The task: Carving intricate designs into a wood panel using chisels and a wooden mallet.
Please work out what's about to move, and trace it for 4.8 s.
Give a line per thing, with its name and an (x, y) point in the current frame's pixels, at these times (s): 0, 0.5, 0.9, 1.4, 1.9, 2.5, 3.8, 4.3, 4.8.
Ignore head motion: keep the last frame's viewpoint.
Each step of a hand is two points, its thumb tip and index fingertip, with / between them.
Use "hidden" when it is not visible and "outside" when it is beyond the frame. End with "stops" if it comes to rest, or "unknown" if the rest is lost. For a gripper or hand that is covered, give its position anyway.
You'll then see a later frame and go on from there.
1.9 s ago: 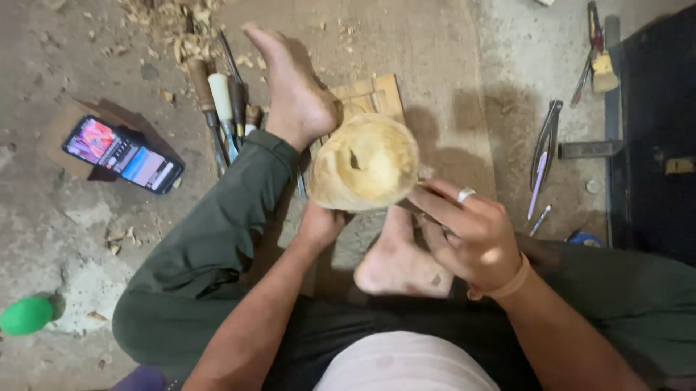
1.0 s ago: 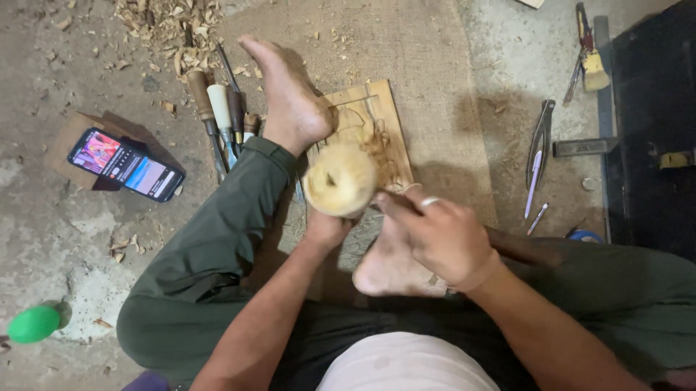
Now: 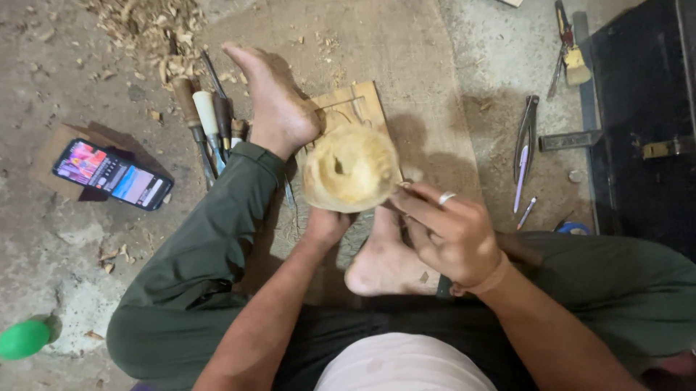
wooden mallet: (352, 168) (367, 164) (374, 158) (395, 158) (383, 157) (472, 91) (476, 121) stops
carved wood panel: (350, 114) (350, 114) (350, 114) (350, 114) (350, 114) (350, 114) (336, 175) (326, 162) (352, 158)
small flat steel chisel: hidden hidden hidden hidden hidden (251, 215) hidden (248, 261) (248, 261)
left hand: (359, 207)/(359, 184) (358, 199)/(360, 176) (358, 202)/(365, 178) (364, 197)/(374, 182) (367, 203)/(372, 186) (265, 235)/(257, 222) (282, 239)/(268, 210) (308, 195)/(294, 197) (337, 186)/(326, 166)
right hand: (407, 217)/(397, 194) (422, 214)/(412, 190) (428, 211)/(414, 191) (447, 209)/(440, 188) (445, 200)/(421, 172) (485, 156)/(492, 106) (376, 232)/(380, 197) (374, 212)/(379, 190) (335, 233)/(332, 224)

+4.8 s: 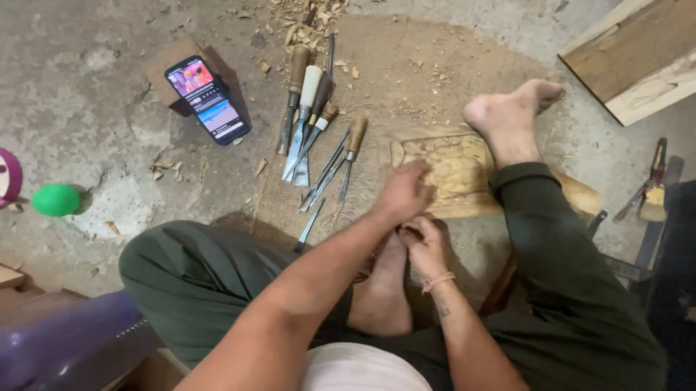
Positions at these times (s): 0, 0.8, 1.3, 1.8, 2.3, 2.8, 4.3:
chisel with light brown wooden handle: (351, 154) (361, 159) (433, 221) (426, 218) (442, 214) (437, 210) (428, 206)
left hand: (431, 190)/(428, 169) (349, 177)/(348, 169) (393, 205)/(384, 186) (405, 209)/(389, 202) (407, 205)/(401, 208) (423, 211)/(411, 215) (415, 214)/(406, 218)
right hand: (402, 232)/(402, 223) (415, 218)/(418, 206) (425, 243)/(432, 214) (419, 248)/(424, 217) (437, 246)/(439, 226) (432, 245)/(434, 228) (424, 228)/(424, 211)

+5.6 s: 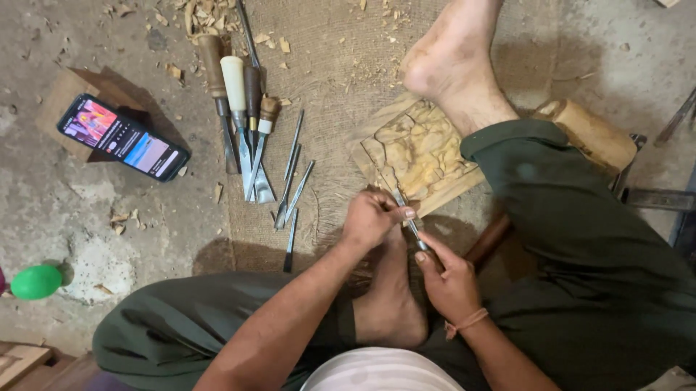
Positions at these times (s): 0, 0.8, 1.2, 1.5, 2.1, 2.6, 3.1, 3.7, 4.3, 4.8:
chisel with light brown wooden handle: (415, 234) (415, 231) (409, 221) (406, 220) (409, 214) (409, 223) (411, 217) (414, 220) (408, 214) (406, 211)
left hand: (410, 210)/(398, 214) (412, 211)/(394, 220) (403, 196)/(395, 214) (403, 198)/(395, 211) (403, 189)/(395, 202) (401, 195)/(393, 206) (407, 192)/(396, 202) (405, 192)/(394, 204) (399, 188)/(395, 200) (399, 182)/(394, 196)
right hand: (419, 255)/(422, 234) (419, 254)/(417, 232) (412, 239)/(412, 218) (411, 237)/(411, 217) (413, 233)/(412, 214) (417, 241)/(415, 221) (417, 237)/(416, 217) (420, 240)/(418, 217) (416, 231)/(413, 211) (415, 228)/(412, 206)

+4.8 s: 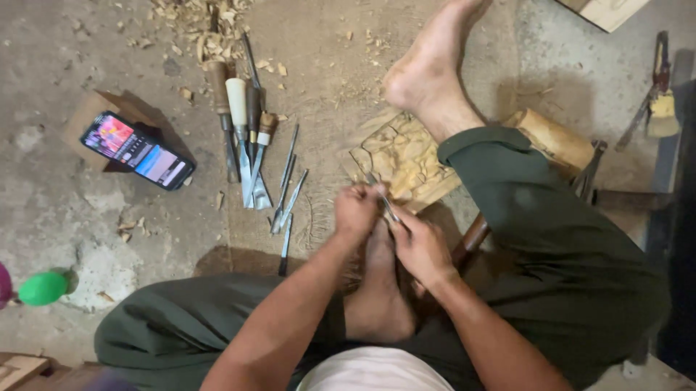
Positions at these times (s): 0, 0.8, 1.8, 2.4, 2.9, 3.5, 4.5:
chisel with light brown wooden handle: (388, 211) (385, 212) (384, 204) (380, 200) (375, 195) (373, 194) (386, 204)
left hand: (382, 186)/(378, 199) (379, 189)/(375, 201) (376, 177)/(371, 191) (373, 176)/(370, 191) (371, 176)/(367, 197) (364, 174)/(366, 191) (379, 180)/(376, 195)
right hand: (395, 223)/(392, 204) (390, 229)/(388, 206) (388, 220)/(385, 200) (392, 227)/(388, 204) (380, 216)/(379, 199) (377, 216)/(376, 198) (394, 225)/(390, 202)

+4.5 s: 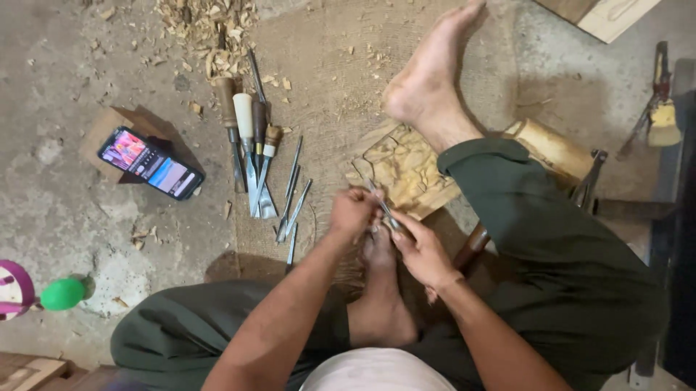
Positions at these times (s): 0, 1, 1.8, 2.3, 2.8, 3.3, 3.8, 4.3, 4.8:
chisel with light brown wooden handle: (388, 215) (404, 233) (387, 220) (389, 231) (384, 221) (384, 219) (391, 234) (389, 228) (386, 221)
left hand: (381, 192)/(379, 207) (397, 211)/(389, 221) (381, 200)/(381, 214) (380, 206)/(378, 220) (379, 200)/(378, 215) (379, 200)/(376, 216) (383, 208)/(380, 224) stops
right hand: (395, 235)/(392, 213) (409, 250)/(408, 232) (392, 235)/(391, 220) (395, 243)/(393, 227) (390, 236)/(389, 221) (390, 232)/(389, 216) (396, 246)/(396, 231) (397, 243)/(396, 229) (393, 235)/(391, 217)

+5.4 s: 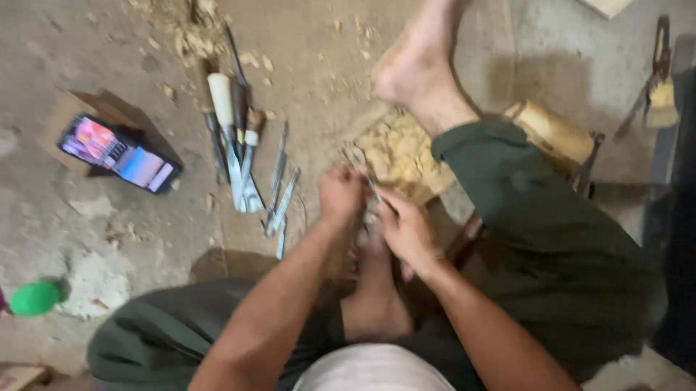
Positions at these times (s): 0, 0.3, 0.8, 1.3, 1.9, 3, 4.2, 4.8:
chisel with light brown wooden handle: (377, 195) (376, 193) (374, 186) (371, 189) (367, 181) (372, 193) (366, 188) (385, 207)
left hand: (362, 174)/(364, 186) (362, 171)/(368, 181) (366, 164)/(367, 180) (362, 164)/(365, 179) (357, 158)/(362, 173) (366, 170)/(366, 191) (362, 165)/(366, 187) (378, 185)/(371, 194)
right hand: (383, 204)/(377, 185) (383, 205)/(378, 187) (379, 200)/(376, 183) (379, 203)/(375, 187) (373, 205)/(368, 182) (377, 215)/(376, 191) (374, 204)/(368, 180) (392, 231)/(387, 203)

